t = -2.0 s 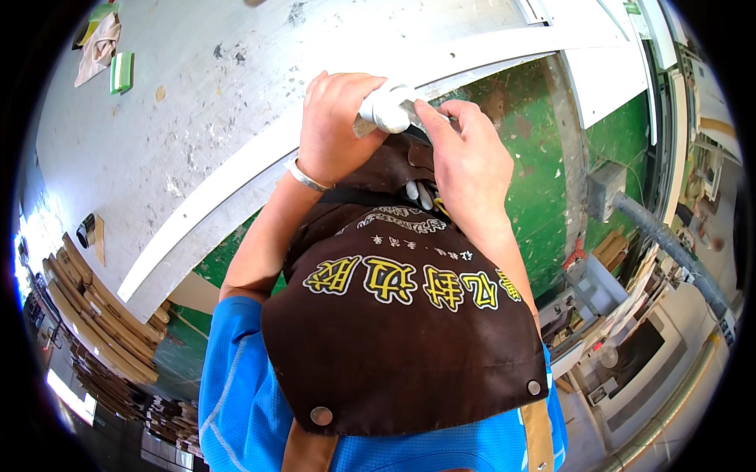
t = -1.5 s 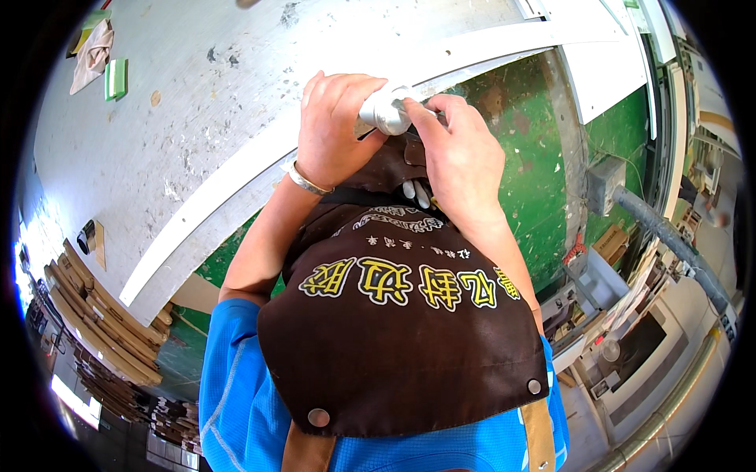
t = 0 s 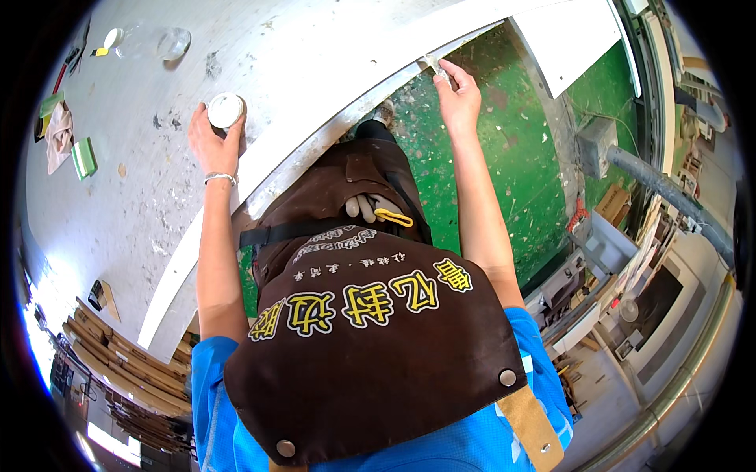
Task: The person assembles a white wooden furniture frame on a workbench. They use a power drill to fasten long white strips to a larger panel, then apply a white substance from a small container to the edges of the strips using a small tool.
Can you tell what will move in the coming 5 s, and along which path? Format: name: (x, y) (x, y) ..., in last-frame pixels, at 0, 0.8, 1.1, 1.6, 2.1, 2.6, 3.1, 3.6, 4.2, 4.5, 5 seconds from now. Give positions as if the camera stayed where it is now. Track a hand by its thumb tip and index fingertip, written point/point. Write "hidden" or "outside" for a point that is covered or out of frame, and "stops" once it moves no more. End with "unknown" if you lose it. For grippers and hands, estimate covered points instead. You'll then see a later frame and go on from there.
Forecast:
small metal scraper blade: (436, 66) (435, 69) (434, 69) (433, 70) (441, 65) (469, 65) (422, 73) (430, 83) (416, 119) (464, 130) (468, 157)
long curved white wooden strip: (351, 78) (351, 78) (351, 78) (351, 78) (351, 78) (351, 78) (351, 78) (351, 78) (358, 72) (445, 71) hidden
left hand: (240, 119)/(210, 107) (240, 119)/(207, 105) (240, 118)/(207, 104) (239, 119)/(206, 104) (240, 119)/(208, 106) (239, 119)/(207, 106) (239, 119)/(207, 106) (232, 176)/(206, 155) (243, 171)/(241, 177) (290, 185)/(283, 193) (171, 431)/(199, 176)
right hand: (437, 78)/(443, 63) (435, 79)/(440, 65) (433, 82)/(437, 67) (431, 82)/(436, 68) (435, 78)/(441, 65) (446, 60)/(447, 67) (408, 65)/(408, 77) (415, 72)/(418, 77) (404, 105)/(399, 112) (441, 123)/(437, 109) (450, 184)/(454, 168)

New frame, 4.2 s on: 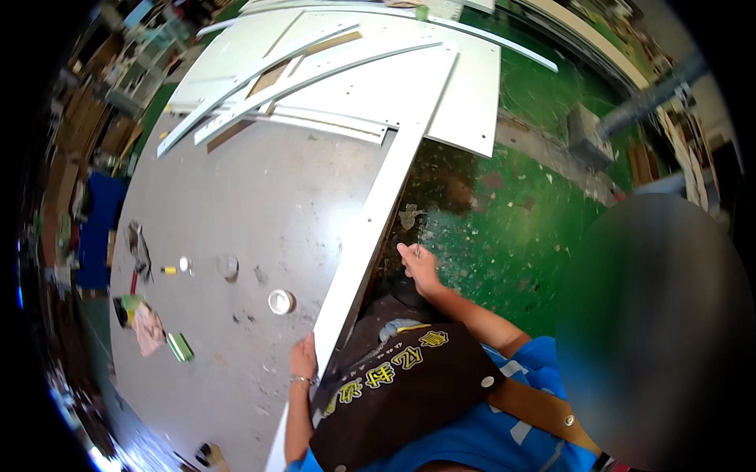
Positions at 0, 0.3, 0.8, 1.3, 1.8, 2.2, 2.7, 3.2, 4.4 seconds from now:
small metal scraper blade: (417, 251) (438, 240) (449, 256) (460, 274) (464, 284) (387, 231) (426, 155) (477, 97) (436, 149)
long curved white wooden strip: (363, 240) (408, 205) (183, 153) (242, 310) (368, 345) (347, 300) (343, 294) (352, 286) (355, 281)
left hand: (312, 338)/(314, 344) (342, 332)/(342, 341) (243, 322)/(258, 286) unknown
right hand: (402, 247)/(403, 254) (418, 246)/(412, 238) (442, 282)/(439, 270) (448, 281)/(437, 258) (451, 275)/(447, 266) (387, 237)/(381, 230) (417, 159)/(418, 158) (486, 102)/(479, 92) (451, 148)/(437, 143)

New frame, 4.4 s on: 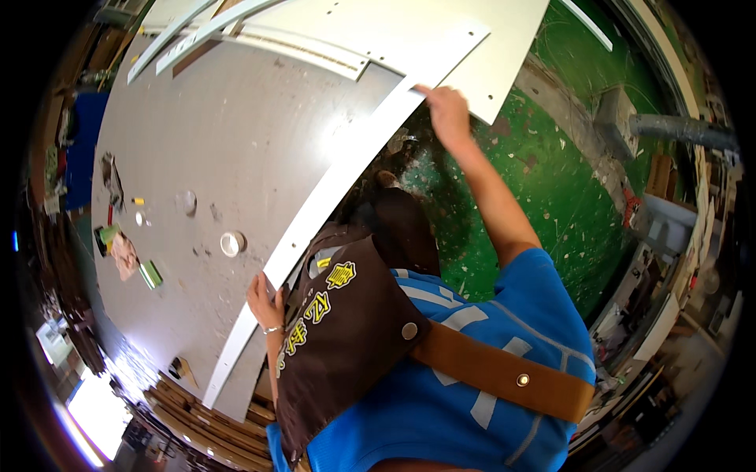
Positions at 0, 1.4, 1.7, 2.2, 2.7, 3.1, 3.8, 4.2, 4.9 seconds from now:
small metal scraper blade: (421, 90) (295, 260) (279, 289) (264, 331) (247, 357) (231, 397) (266, 405) (226, 402) (221, 398)
long curved white wooden strip: (294, 242) (242, 338) (238, 350) (237, 366) (221, 412) (221, 405) (239, 369) (247, 347) (247, 347)
left hand: (278, 292)/(259, 275) (241, 368)/(222, 360) (237, 376)/(220, 367) (240, 386)/(225, 382) (223, 401)/(213, 400) (222, 409)/(215, 406) (219, 393)/(219, 390) (231, 403)/(213, 398) (232, 401)/(213, 398)
right hand: (440, 92)/(423, 83) (310, 262)/(293, 259) (291, 295)/(275, 290) (273, 333)/(262, 330) (255, 361)/(247, 356) (237, 399)/(230, 398) (265, 403)/(258, 399) (232, 403)/(224, 402) (226, 398)/(219, 398)

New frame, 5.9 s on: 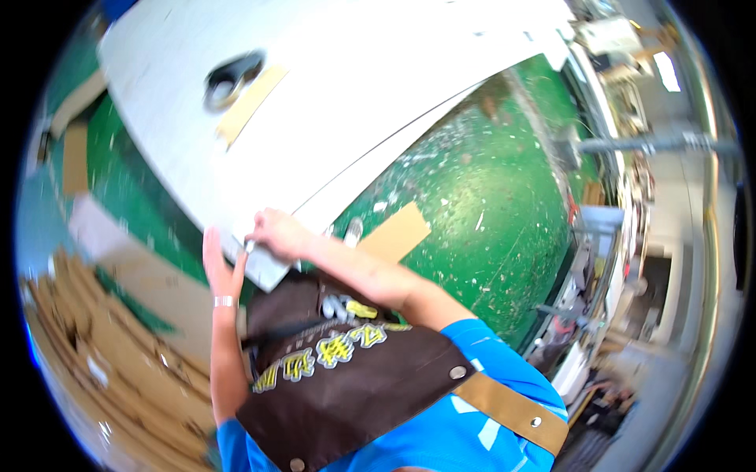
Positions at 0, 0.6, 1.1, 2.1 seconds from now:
small metal scraper blade: (250, 244) (246, 230) (333, 196) (458, 203)
long curved white wooden strip: (472, 68) (472, 68) (451, 95) (471, 64)
left hand: (240, 254)/(217, 230) (222, 243)/(233, 230) (284, 205)/(280, 180) (317, 136)/(314, 119)
right hand: (263, 241)/(251, 239) (258, 244)/(253, 239) (336, 208)/(332, 192) (455, 206)/(457, 198)

